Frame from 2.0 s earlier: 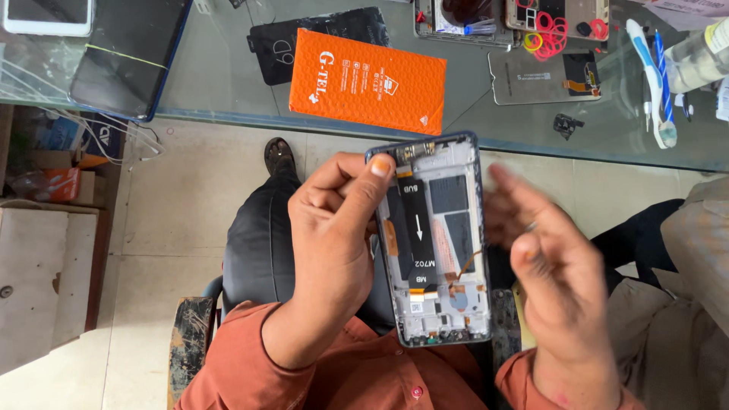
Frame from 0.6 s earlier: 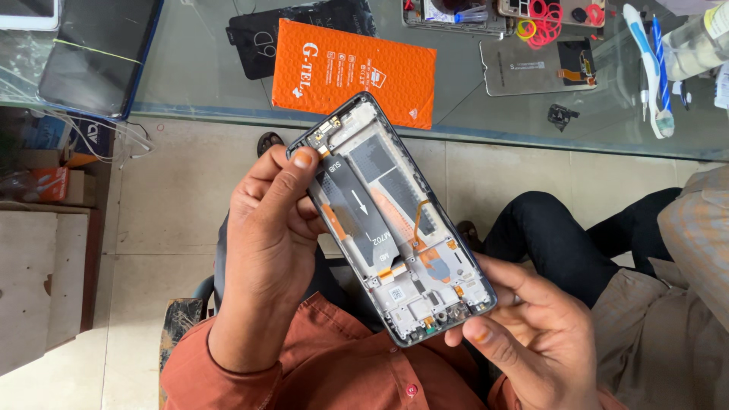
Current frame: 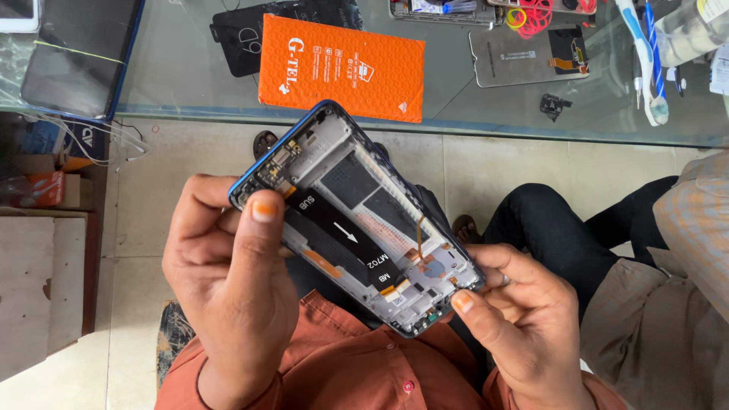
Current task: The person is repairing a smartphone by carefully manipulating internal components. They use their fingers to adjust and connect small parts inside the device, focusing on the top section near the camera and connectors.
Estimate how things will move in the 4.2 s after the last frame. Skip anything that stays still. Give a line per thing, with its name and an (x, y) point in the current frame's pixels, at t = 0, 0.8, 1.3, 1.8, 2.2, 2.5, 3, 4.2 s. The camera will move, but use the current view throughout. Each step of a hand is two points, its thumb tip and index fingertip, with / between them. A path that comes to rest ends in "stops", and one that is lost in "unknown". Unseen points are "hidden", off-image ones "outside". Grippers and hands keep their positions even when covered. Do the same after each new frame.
opened blue smartphone: (360, 222) (369, 228) (352, 232) (342, 234) (331, 242) (331, 249) (342, 222) (337, 224)
left hand: (261, 197)/(264, 211) (258, 191)/(270, 198) (225, 200)/(233, 212) (218, 211)/(221, 221) (204, 239)/(201, 241) (210, 268)/(200, 278) (227, 227)/(220, 237) (237, 210)/(234, 216)
right hand: (463, 296)/(453, 258) (473, 301)/(463, 246) (471, 322)/(485, 242) (461, 321)/(486, 289) (465, 321)/(483, 289) (463, 302)/(479, 285) (455, 275)/(469, 264) (486, 101)/(491, 95)

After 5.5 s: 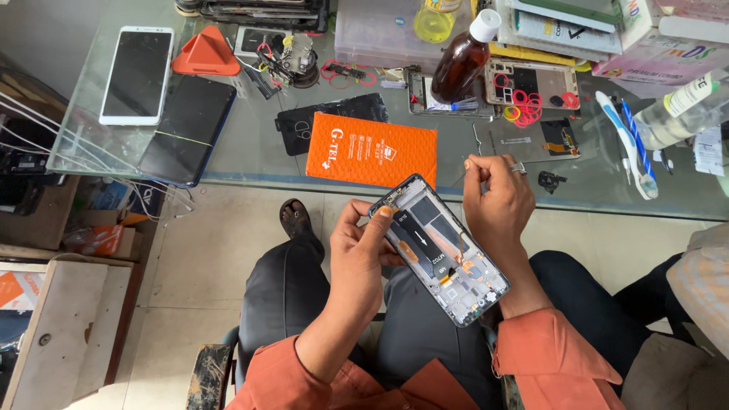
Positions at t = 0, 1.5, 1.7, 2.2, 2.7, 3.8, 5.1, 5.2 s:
opened blue smartphone: (439, 251) (450, 316) (451, 318) (451, 326) (457, 333) (456, 341) (456, 351) (455, 358)
left hand: (383, 210)/(381, 214) (413, 272)/(424, 258) (415, 273)/(423, 263) (425, 294)/(431, 271) (428, 301)/(438, 273) (431, 310)/(440, 284) (435, 337)/(445, 303) (438, 346)/(448, 313)
right hand: (469, 162)/(474, 163) (463, 269)/(473, 224) (452, 274)/(466, 222) (448, 280)/(450, 247) (443, 282)/(446, 249) (450, 287)/(449, 260) (449, 309)/(462, 269) (449, 313)/(468, 272)

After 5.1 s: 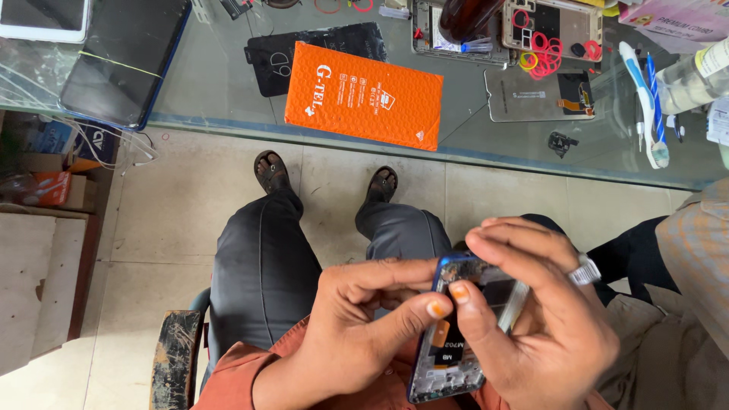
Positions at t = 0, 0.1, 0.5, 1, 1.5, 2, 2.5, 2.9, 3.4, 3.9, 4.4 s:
opened blue smartphone: (461, 326) (461, 335) (461, 342) (467, 339) (473, 337) (474, 338) (472, 339) (473, 342) (479, 346) stops
left hand: (436, 307)/(448, 269) (439, 318)/(451, 281) (442, 320)/(456, 285) (440, 320)/(452, 278) (433, 312)/(447, 275) (432, 315)/(445, 279) (434, 319)/(447, 285) (437, 331)/(448, 296) (440, 342)/(452, 308) (440, 339)/(449, 303) (447, 344)/(458, 305)
right hand: (458, 280)/(480, 236) (460, 286)/(489, 241) (463, 287)/(486, 250) (455, 285)/(485, 237) (452, 287)/(549, 236) (453, 296)/(502, 278) (491, 293)/(527, 281) (502, 294)/(526, 278) (495, 291)/(530, 256) (492, 293)/(499, 267) (471, 307)/(496, 259)

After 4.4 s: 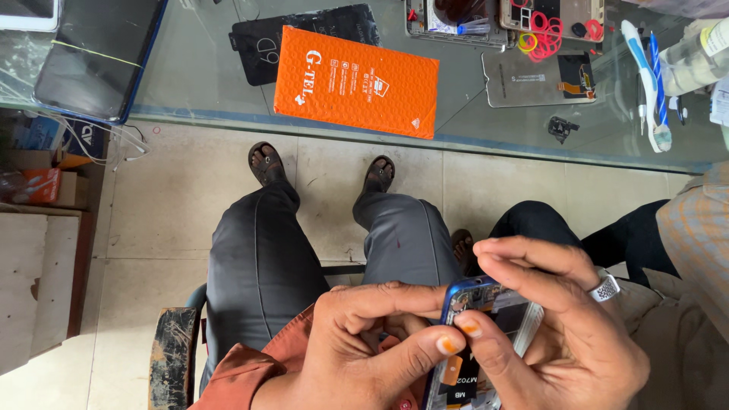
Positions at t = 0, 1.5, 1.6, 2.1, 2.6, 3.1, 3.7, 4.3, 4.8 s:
opened blue smartphone: (476, 348) (448, 371) (449, 371) (480, 379) (470, 337) (453, 352) (452, 353) (453, 359) (453, 365)
left hand: (446, 343)/(458, 301) (416, 331)/(430, 309) (416, 338)/(431, 313) (429, 371)/(441, 335) (432, 369)/(456, 349) (428, 333)/(436, 302) (436, 329)/(441, 289) (436, 334)/(442, 275) (435, 336)/(438, 287)
right hand: (471, 304)/(498, 252) (482, 355)/(477, 318) (478, 359)/(479, 321) (473, 397)/(484, 353) (483, 380)/(501, 379) (482, 330)/(480, 304) (473, 317)/(484, 288) (477, 328)/(487, 292) (475, 328)/(483, 294)

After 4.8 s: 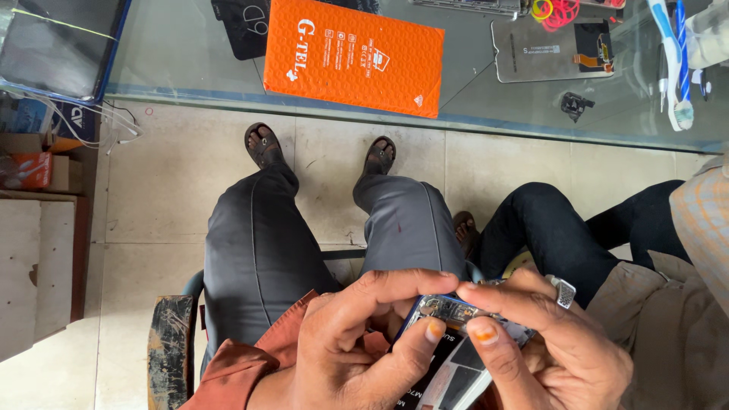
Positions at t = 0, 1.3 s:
opened blue smartphone: (456, 358) (470, 368)
left hand: (437, 328)/(440, 276) (451, 357)/(464, 277)
right hand: (479, 318)/(488, 283) (483, 336)/(482, 330)

